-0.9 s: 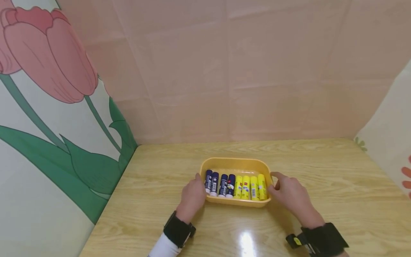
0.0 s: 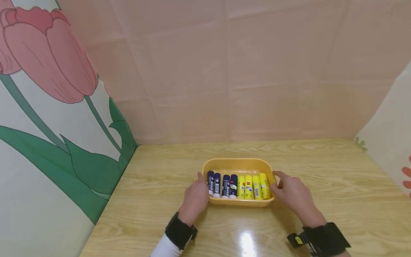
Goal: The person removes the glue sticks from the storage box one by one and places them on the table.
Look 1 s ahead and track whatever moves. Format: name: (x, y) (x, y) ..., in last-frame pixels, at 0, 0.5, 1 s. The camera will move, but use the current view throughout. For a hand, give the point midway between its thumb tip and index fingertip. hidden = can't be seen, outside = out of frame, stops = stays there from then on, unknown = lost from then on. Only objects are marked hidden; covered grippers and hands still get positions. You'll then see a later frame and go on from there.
right hand: (284, 180) (280, 180) (275, 187)

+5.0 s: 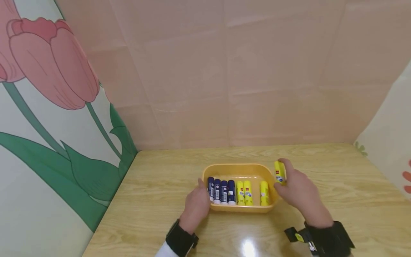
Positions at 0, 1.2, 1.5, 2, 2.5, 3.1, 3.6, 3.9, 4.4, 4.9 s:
yellow glue stick: (281, 173) (287, 183) (285, 188) (285, 189) (284, 189) (284, 189) (283, 190) (284, 190) (282, 187) (282, 187)
right hand: (288, 172) (296, 179) (294, 182) (294, 182) (294, 181) (293, 182) (293, 182) (294, 182) (299, 179) (288, 185)

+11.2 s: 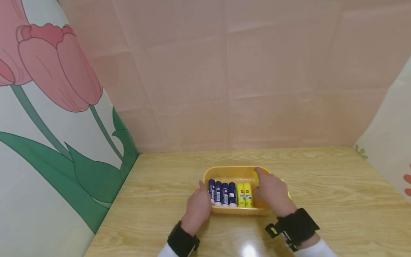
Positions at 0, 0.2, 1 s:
yellow glue stick: (257, 179) (258, 178) (272, 176)
right hand: (267, 179) (268, 178) (282, 173)

